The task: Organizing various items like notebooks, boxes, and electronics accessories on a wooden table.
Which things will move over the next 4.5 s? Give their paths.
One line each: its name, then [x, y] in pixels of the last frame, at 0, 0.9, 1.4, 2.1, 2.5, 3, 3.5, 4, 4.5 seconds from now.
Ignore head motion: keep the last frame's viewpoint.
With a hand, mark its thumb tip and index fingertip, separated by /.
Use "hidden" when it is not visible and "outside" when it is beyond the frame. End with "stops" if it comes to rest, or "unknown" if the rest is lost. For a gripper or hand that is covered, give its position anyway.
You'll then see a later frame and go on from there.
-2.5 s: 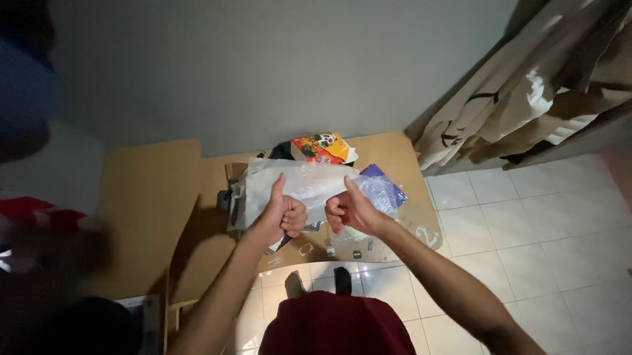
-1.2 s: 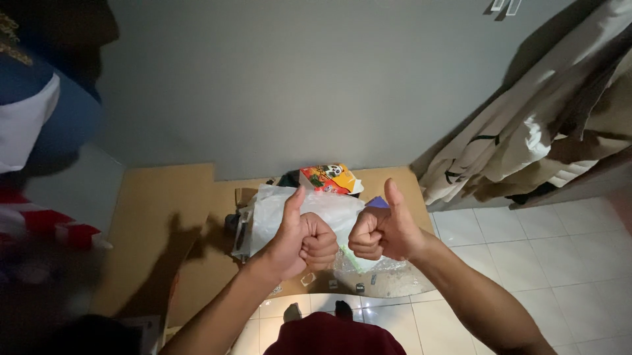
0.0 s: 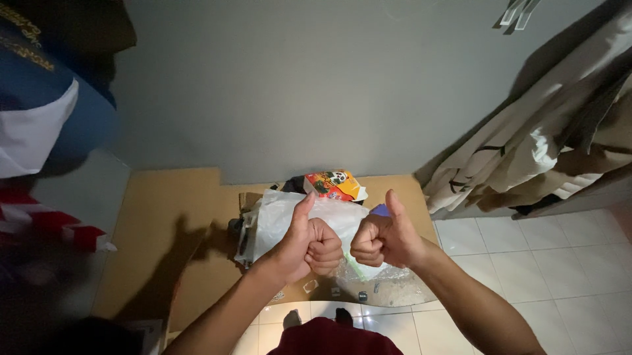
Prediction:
white plastic bag: [316, 212] [316, 212] [316, 212] [316, 212] [316, 212] [319, 237] [325, 245] [392, 256] [396, 249]
left hand: [311, 194]/[306, 243] [309, 194]/[306, 243] [311, 194]/[306, 244] [315, 286]/[313, 293] [286, 305]/[291, 307] [261, 274]/[263, 277] [251, 288]/[258, 288] [334, 303]/[333, 302] [315, 294]/[317, 296]
right hand: [396, 191]/[386, 237] [396, 194]/[384, 237] [396, 194]/[384, 239] [340, 295]/[352, 306] [360, 309]/[369, 320] [343, 236]/[346, 226] [365, 254]/[365, 255] [427, 232]/[438, 222] [358, 284]/[366, 263]

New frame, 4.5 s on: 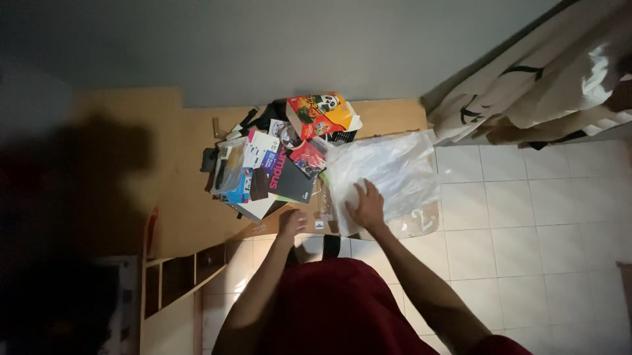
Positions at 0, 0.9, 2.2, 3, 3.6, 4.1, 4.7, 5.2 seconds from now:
white plastic bag: [383, 177] [382, 176] [385, 180] [385, 180] [385, 180] [394, 183] [408, 127] [376, 131]
orange panda cardboard box: [320, 114] [319, 107] [253, 222] [105, 176] [124, 172] stops
clear bubble wrap sheet: hidden hidden hidden hidden hidden hidden [381, 188] [377, 176]
left hand: [302, 209]/[304, 210] [295, 133]/[293, 131] [262, 219]/[250, 202] [155, 187]/[103, 187] [213, 220]/[194, 217] [346, 229]/[341, 226] [350, 216]/[347, 221] [356, 182]/[359, 179]
right hand: [346, 203]/[356, 182] [339, 203]/[351, 187] [278, 212]/[278, 189] [301, 208]/[301, 208] [369, 220]/[377, 233] [382, 217]/[378, 218] [400, 128]/[394, 129] [385, 147]/[383, 150]

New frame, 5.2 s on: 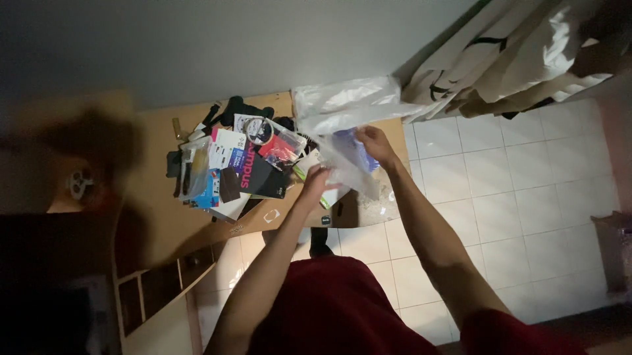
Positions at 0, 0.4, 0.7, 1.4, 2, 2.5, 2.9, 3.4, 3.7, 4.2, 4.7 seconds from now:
orange panda cardboard box: [77, 185] [77, 185] [77, 185] [77, 185] [77, 185] [77, 185] [77, 185] [77, 185] [77, 185] [65, 172] [276, 182]
clear bubble wrap sheet: [346, 161] [344, 120] [369, 103] [348, 109] [345, 108] [353, 112] stops
purple and white Campus notebook: [331, 173] [331, 173] [331, 173] [331, 173] [331, 173] [337, 173] [342, 177] [340, 186] [346, 186] [347, 189] [357, 199]
left hand: [330, 170]/[333, 166] [339, 154]/[349, 142] [333, 123]/[334, 120] [315, 203]/[314, 211] [327, 205]/[327, 207] [308, 185]/[297, 168] [320, 203]/[313, 191] [296, 213]/[296, 218] [171, 209]/[153, 213] [97, 191]/[34, 193] [285, 207]/[273, 194]
right hand: [356, 132]/[354, 135] [379, 140]/[359, 145] [403, 104]/[395, 105] [382, 117]/[381, 126] [373, 133]/[375, 136] [373, 164]/[379, 167] [356, 197]/[368, 198] [360, 205]/[373, 202] [368, 198]/[378, 193] [374, 197]/[385, 193] [332, 194]/[342, 183]

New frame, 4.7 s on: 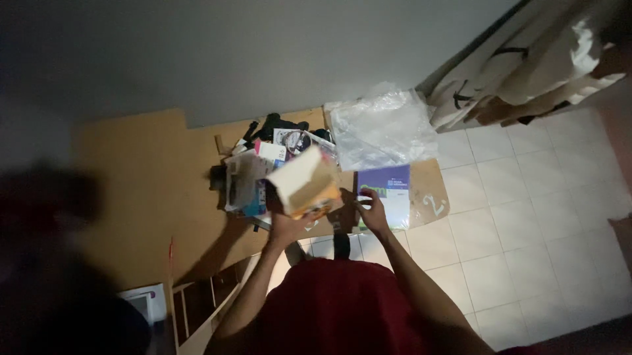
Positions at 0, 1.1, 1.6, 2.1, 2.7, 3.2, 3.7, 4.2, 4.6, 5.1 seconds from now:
orange panda cardboard box: [309, 187] [353, 207] stops
clear bubble wrap sheet: [385, 124] [383, 128] [355, 133] [339, 135] [330, 140] [329, 143] [330, 156] [322, 140] [322, 141] [326, 122]
left hand: [312, 213]/[299, 202] [296, 221]/[297, 221] [314, 150]/[315, 154] [315, 144]/[317, 132] [282, 155]/[284, 144] [283, 152]/[285, 147] [261, 145]/[275, 140] [278, 163]/[276, 122] [293, 151]/[278, 138] [315, 135]/[306, 132]
right hand: [355, 200]/[364, 189] [388, 157]/[403, 161] [352, 150]/[348, 152] [398, 141]/[364, 142] [356, 134]/[360, 131] [368, 134]/[369, 139] [382, 137]/[377, 132] [360, 126]/[368, 130] [357, 127]/[358, 125] [334, 130]/[342, 121]

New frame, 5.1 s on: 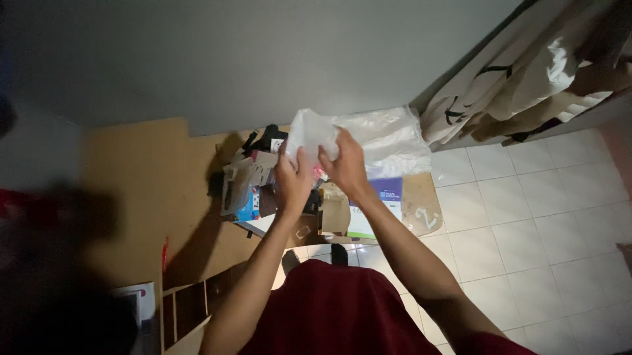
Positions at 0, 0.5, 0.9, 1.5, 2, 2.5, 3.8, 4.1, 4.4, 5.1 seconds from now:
clear bubble wrap sheet: [313, 138] [301, 128] [311, 140] [322, 169] [327, 177] [343, 190] hidden hidden hidden hidden
left hand: [305, 151]/[297, 148] [304, 147]/[312, 156] [289, 150]/[292, 146] [303, 174]/[303, 163] [315, 179]/[313, 166] [326, 195]/[308, 182] [316, 225]/[312, 207] [315, 227]/[313, 218] [314, 227]/[310, 219] [310, 227]/[309, 222]
right hand: [322, 147]/[330, 138] [317, 169]/[313, 125] [334, 150]/[344, 139] [336, 169]/[332, 161] [356, 179]/[333, 173] [339, 203]/[354, 198] [322, 225]/[326, 224] [325, 229]/[326, 223] [318, 226]/[322, 221] [323, 230]/[326, 227]

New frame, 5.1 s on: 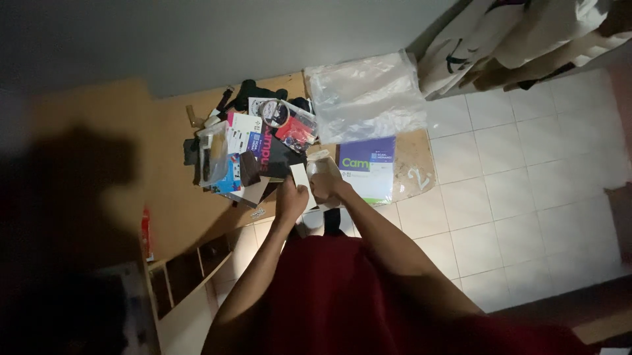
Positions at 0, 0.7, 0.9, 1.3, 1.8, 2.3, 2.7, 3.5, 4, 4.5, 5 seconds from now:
orange panda cardboard box: [319, 179] [328, 175] [328, 175] [328, 175] [328, 175] [323, 171] [325, 171] stops
clear packet of black and yellow brushes: [213, 155] [217, 147] [215, 150] [201, 136] [302, 138] [340, 163] [331, 160] [331, 159] [335, 161] [332, 161] [329, 166]
left hand: [301, 185]/[300, 180] [222, 162]/[235, 161] [219, 163]/[222, 158] [202, 154]/[194, 144] [276, 153]/[278, 136] [310, 172]/[303, 178] [310, 174]/[305, 180] [310, 175]/[307, 181] [309, 177]/[307, 181] [308, 177]/[305, 181] [312, 178]/[307, 172]
right hand: [315, 187]/[319, 184] [339, 162]/[346, 150] [340, 168]/[349, 153] [347, 147]/[357, 136] [345, 125]/[336, 124] [356, 153]/[370, 151] [338, 163]/[349, 156] [340, 164]/[345, 165] [347, 164]/[353, 165] [345, 164]/[344, 161] [331, 176]/[339, 151]

